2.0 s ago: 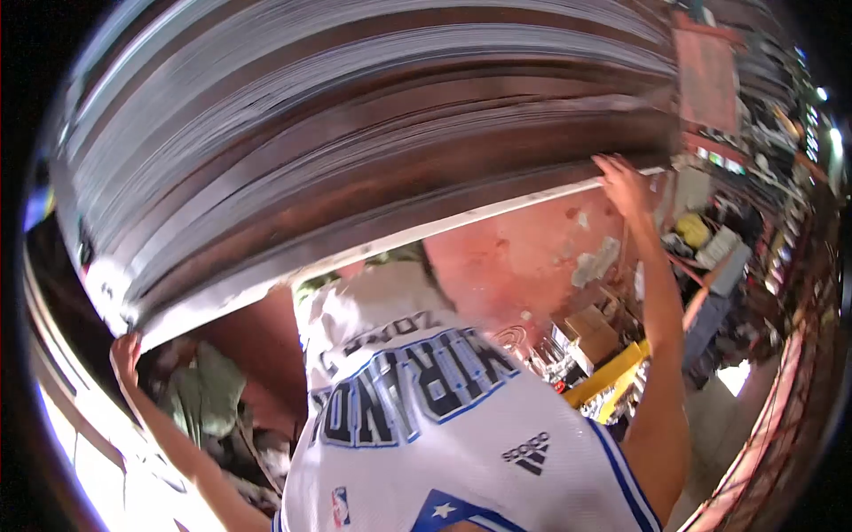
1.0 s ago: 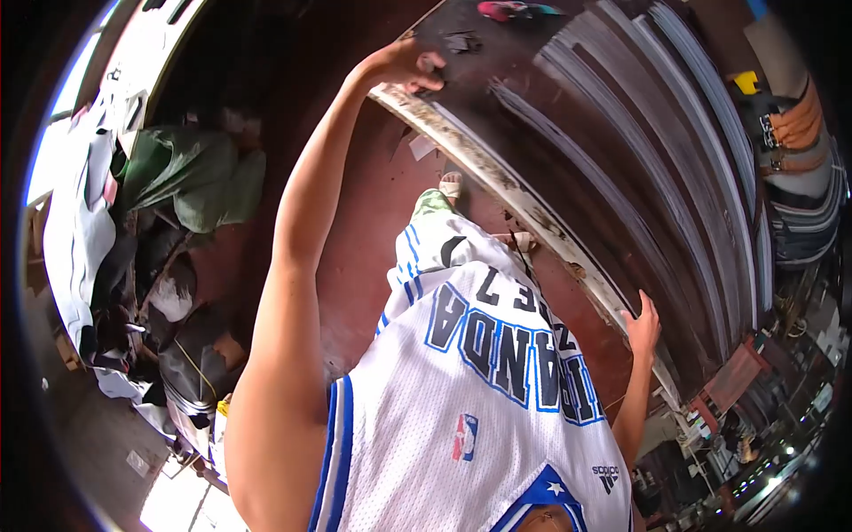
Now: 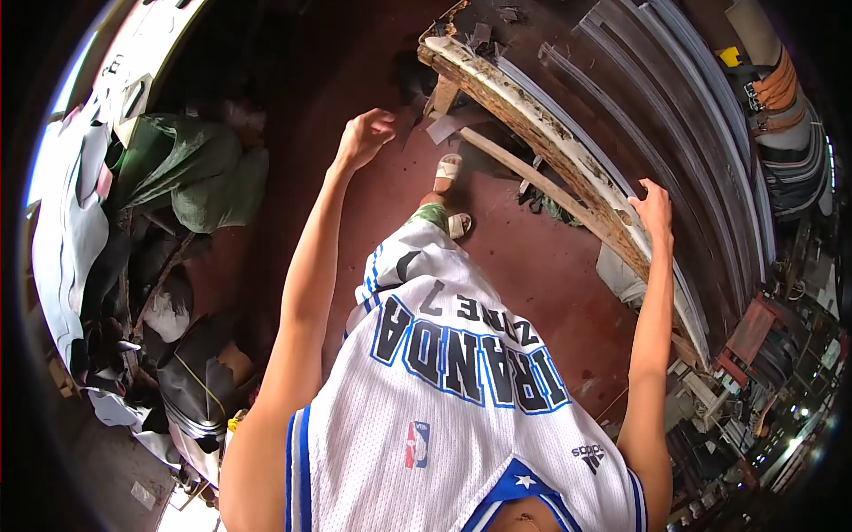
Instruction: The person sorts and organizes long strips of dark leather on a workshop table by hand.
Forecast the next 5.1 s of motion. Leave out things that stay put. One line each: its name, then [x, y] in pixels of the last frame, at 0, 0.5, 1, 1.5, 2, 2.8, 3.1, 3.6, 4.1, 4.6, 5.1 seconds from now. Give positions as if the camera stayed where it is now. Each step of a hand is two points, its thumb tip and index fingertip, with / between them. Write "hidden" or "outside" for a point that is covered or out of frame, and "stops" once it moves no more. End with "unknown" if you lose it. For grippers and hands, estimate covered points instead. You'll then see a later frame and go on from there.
plain dark leather strip: [623, 186] [629, 204] [632, 215] [633, 219] [624, 218] [637, 226] [633, 225] [631, 226] [623, 245] [618, 243] [628, 255]
left hand: [390, 133]/[391, 119] [471, 55]/[479, 40] [503, 75]/[506, 73] [502, 84]/[497, 75] [508, 88]/[507, 80] [517, 93]/[510, 83] [513, 89]/[510, 82] [515, 92]/[503, 84] [510, 116]/[532, 108] [466, 95]/[477, 86] outside
right hand: [630, 198]/[641, 179] [530, 87]/[545, 63] [532, 101]/[545, 82] [520, 102]/[529, 83] [528, 107]/[538, 95] [536, 117]/[545, 106] [530, 118]/[540, 100] [536, 124]/[546, 108] [594, 202]/[605, 190] [570, 187]/[583, 171] [640, 105]/[638, 101]

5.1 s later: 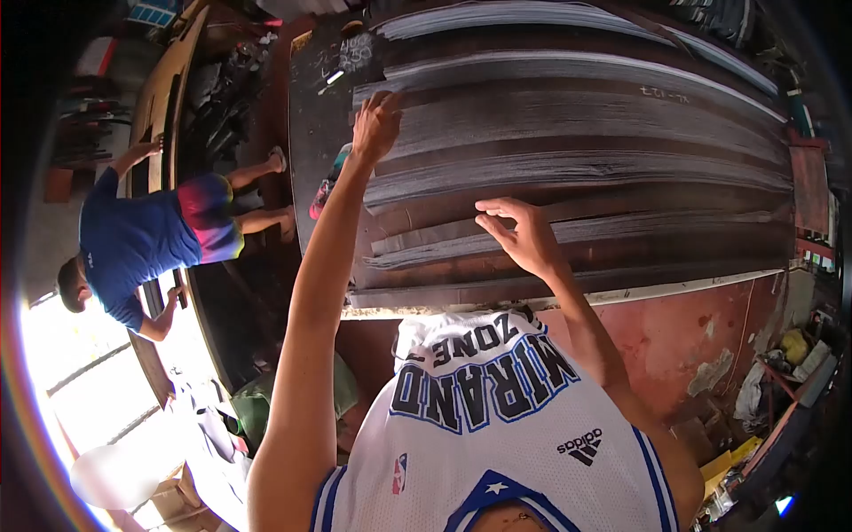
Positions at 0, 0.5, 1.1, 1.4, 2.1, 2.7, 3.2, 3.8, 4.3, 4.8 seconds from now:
dark leather strip marked XL-127: [599, 93] [645, 108] [635, 172] [634, 214] [620, 238] [588, 252] [573, 241] [521, 254] [573, 237] [547, 240]
left hand: [397, 113]/[400, 93] [407, 126]/[400, 125] [226, 284]/[227, 271] [274, 298]/[274, 293] [316, 264]/[313, 260] [295, 255]/[285, 257] [291, 244]/[284, 235] [258, 264]/[263, 259] [325, 246]/[329, 241] [341, 233]/[335, 214]
right hand: [478, 222]/[480, 208] [571, 144]/[539, 135] [671, 131]/[664, 121] [757, 177]/[752, 170] [757, 235]/[757, 235] [739, 260]/[738, 266] [744, 243]/[745, 242] [442, 248]/[438, 220] [529, 234]/[521, 205] [453, 229]/[442, 202]

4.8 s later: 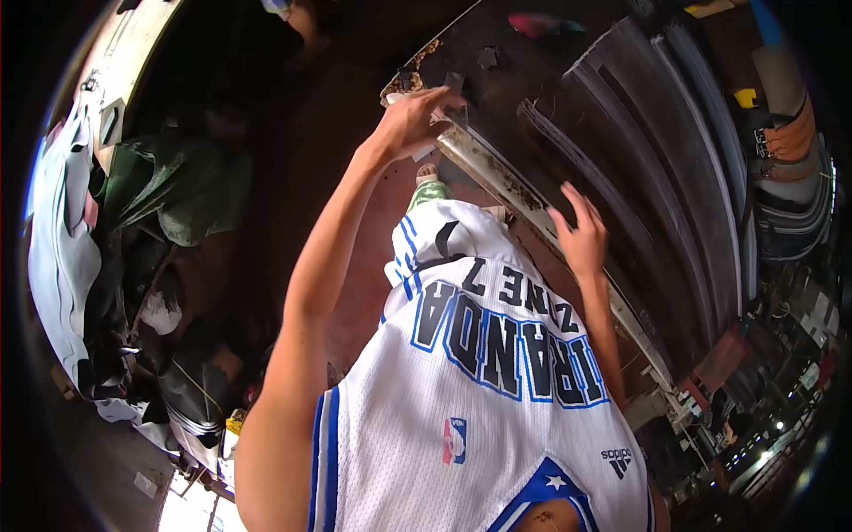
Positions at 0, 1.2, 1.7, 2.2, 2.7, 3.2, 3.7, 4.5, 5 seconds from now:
dark leather strip marked XL-127: [606, 277] [618, 300] [627, 264] [643, 211] [702, 181] stops
left hand: [447, 124]/[458, 101] [506, 148]/[529, 124] [407, 163]/[403, 151] [450, 301]/[447, 298] [411, 232]/[412, 227] [394, 262]/[394, 261] [429, 240]/[430, 238] outside outside
right hand: [552, 211]/[565, 187] [528, 170]/[538, 158] [531, 147]/[545, 136] [535, 81]/[548, 67] [580, 40]/[592, 28] outside [631, 3]/outside [633, 8]/outside [637, 5]/outside

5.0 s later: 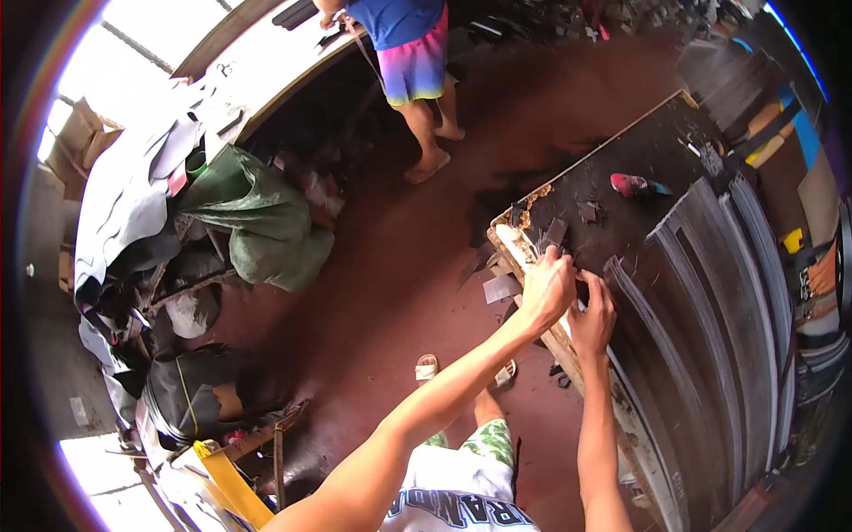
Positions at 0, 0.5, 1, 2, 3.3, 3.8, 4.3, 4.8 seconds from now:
left hand: [573, 271]/[567, 271] [572, 270]/[568, 270] [571, 276]/[570, 270] [493, 329]/[498, 325] [452, 397]/[456, 395] [457, 344]/[461, 340] [559, 271]/[578, 257] [563, 273]/[589, 258]

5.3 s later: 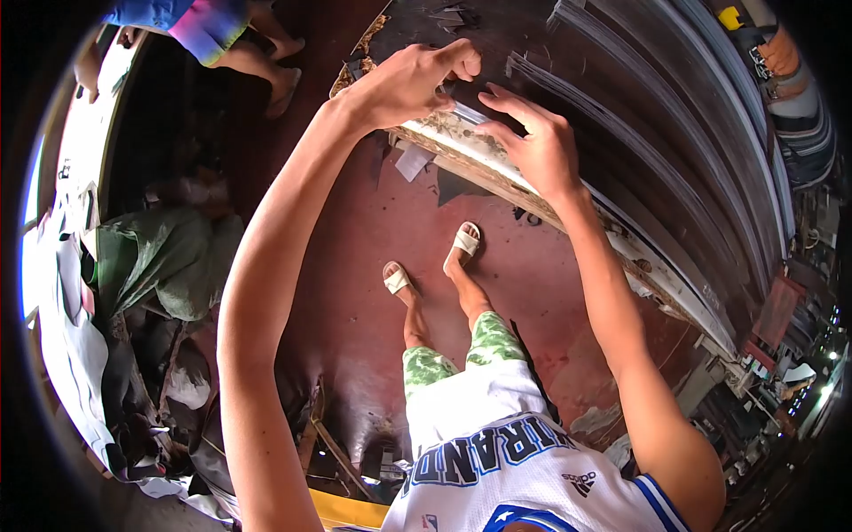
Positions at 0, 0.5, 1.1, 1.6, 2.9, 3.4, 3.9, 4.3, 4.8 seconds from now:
knife with red and teal handle: outside outside outside outside outside [405, 47] [413, 61] [423, 89] [413, 118]
left hand: [451, 100]/[470, 65] [451, 100]/[470, 65] [459, 104]/[466, 88] [454, 110]/[461, 92] outside [374, 72]/[384, 40] [411, 74]/[414, 45] [402, 128]/[414, 74] [396, 164]/[403, 98]
right hand: [482, 125]/[486, 97] [484, 126]/[485, 97] [567, 175]/[571, 148] [630, 220]/[640, 201] [466, 121]/[468, 100] [458, 125]/[465, 103] [460, 121]/[469, 101] [461, 127]/[468, 107] [460, 122]/[471, 116]

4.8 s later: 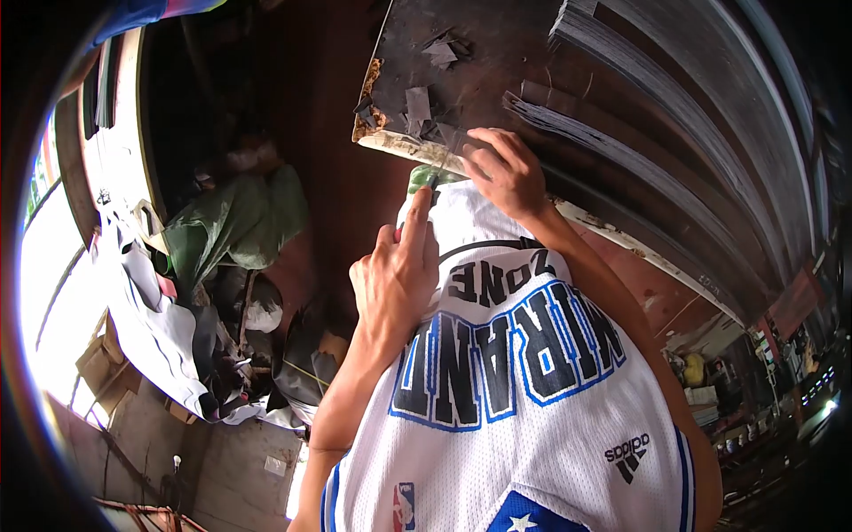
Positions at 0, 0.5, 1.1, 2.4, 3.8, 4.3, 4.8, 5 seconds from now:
knife with red and teal handle: [430, 190] [438, 184] [438, 187] [424, 220] [424, 214] [416, 211] [421, 198] [417, 208]
left hand: [423, 231]/[421, 187] [430, 224]/[430, 183] [432, 223]/[432, 185] [420, 260]/[414, 217] [423, 257]/[419, 206] [411, 258]/[409, 208] [418, 254]/[412, 199] [414, 246]/[413, 205]
right hand: [468, 157]/[475, 155] [467, 160]/[471, 154] [467, 165]/[471, 156] [454, 197]/[462, 198] [449, 196]/[455, 195] [441, 211]/[436, 196] [437, 214]/[432, 194] [437, 215]/[436, 205]

